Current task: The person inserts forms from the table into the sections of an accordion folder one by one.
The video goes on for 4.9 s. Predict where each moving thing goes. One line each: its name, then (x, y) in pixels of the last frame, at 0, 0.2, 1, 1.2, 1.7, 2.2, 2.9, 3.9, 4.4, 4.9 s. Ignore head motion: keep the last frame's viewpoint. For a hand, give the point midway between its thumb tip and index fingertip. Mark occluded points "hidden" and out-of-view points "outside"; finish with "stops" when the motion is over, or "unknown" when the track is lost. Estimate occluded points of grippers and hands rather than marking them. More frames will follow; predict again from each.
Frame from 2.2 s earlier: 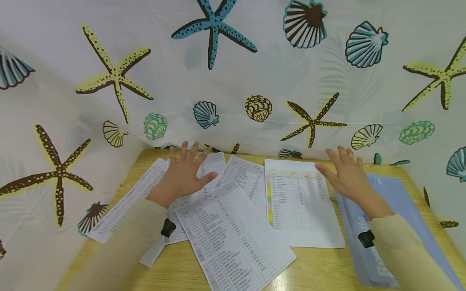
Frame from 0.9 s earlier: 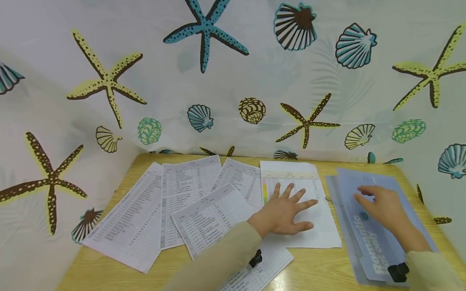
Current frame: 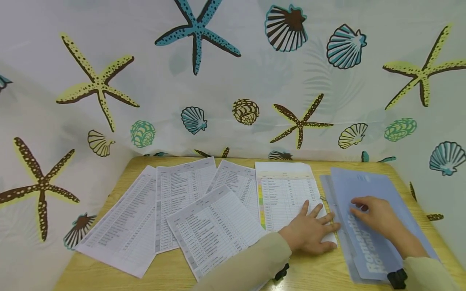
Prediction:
right hand: (326, 201) (325, 203) (327, 205) (330, 200) (343, 185) (358, 176) (351, 175) (357, 172) (362, 169) (358, 170)

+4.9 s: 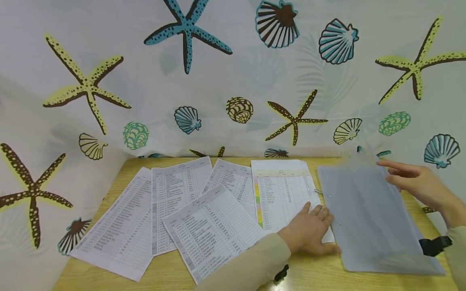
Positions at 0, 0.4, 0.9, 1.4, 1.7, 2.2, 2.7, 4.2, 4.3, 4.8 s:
white form with gray printed table: (219, 238) (219, 238) (219, 238) (219, 238) (219, 238) (219, 238) (219, 242) (212, 235) (212, 234) (228, 220)
left hand: (314, 222) (280, 193) (221, 179) (187, 191) (171, 199) (157, 213) (162, 222) (173, 205) (173, 204) (185, 189)
right hand: (353, 166) (348, 168) (345, 168) (345, 169) (346, 169) (346, 168) stops

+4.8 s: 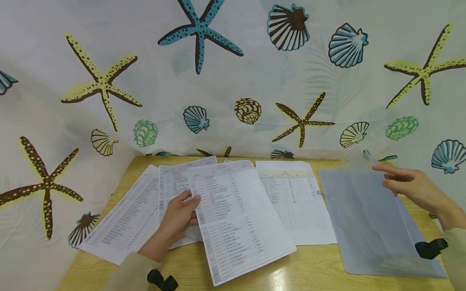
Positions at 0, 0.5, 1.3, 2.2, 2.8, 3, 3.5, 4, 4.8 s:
translucent blue accordion folder: (375, 218) (375, 218) (378, 220) (385, 229) (385, 222) (384, 223) (381, 220) (378, 220) (374, 221)
white form with gray printed table: (237, 217) (260, 203) (306, 185) (321, 187) (339, 192) (345, 195) (354, 201) (359, 203) (367, 202)
left hand: (192, 188) (212, 177) (251, 163) (261, 158) (282, 160) (288, 162) (298, 168) (306, 169) (319, 182)

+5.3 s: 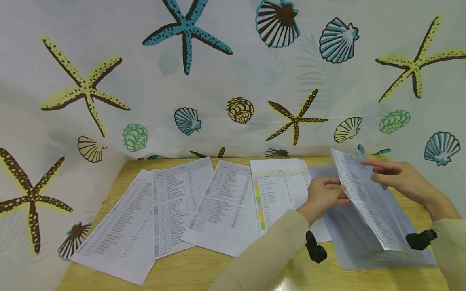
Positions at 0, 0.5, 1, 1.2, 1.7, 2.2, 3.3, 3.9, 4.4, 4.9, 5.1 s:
left hand: (322, 181) (324, 182) (325, 183) (326, 184) (326, 182) (283, 173) (233, 181) (237, 183) (243, 185) (238, 179) (238, 178)

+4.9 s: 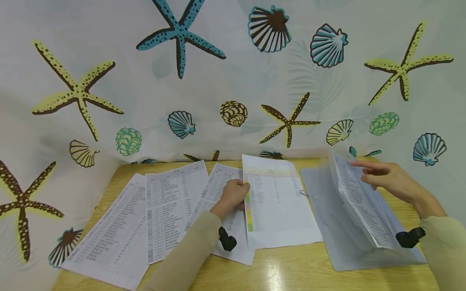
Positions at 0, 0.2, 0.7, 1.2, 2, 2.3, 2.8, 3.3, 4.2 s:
white form with yellow, orange and green stripe: (280, 202) (277, 202) (275, 196) (277, 188) (297, 195) (305, 198) (315, 198) (325, 206) (330, 205)
left hand: (233, 181) (233, 181) (234, 178) (235, 172) (253, 173) (259, 174) (265, 175) (275, 178) (282, 180)

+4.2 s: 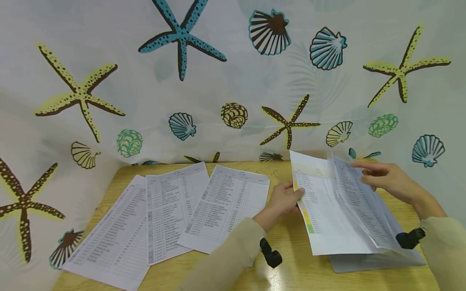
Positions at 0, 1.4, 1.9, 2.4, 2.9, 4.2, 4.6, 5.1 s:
translucent blue accordion folder: (362, 217) (361, 218) (359, 219) (357, 220) (355, 221) (350, 219) stops
white form with yellow, orange and green stripe: (331, 206) (340, 208) (345, 208) (348, 208) (349, 208) (349, 207) (348, 208) (346, 208)
left hand: (283, 181) (294, 188) (299, 189) (302, 188) (306, 188) (307, 190) (302, 189) (278, 187)

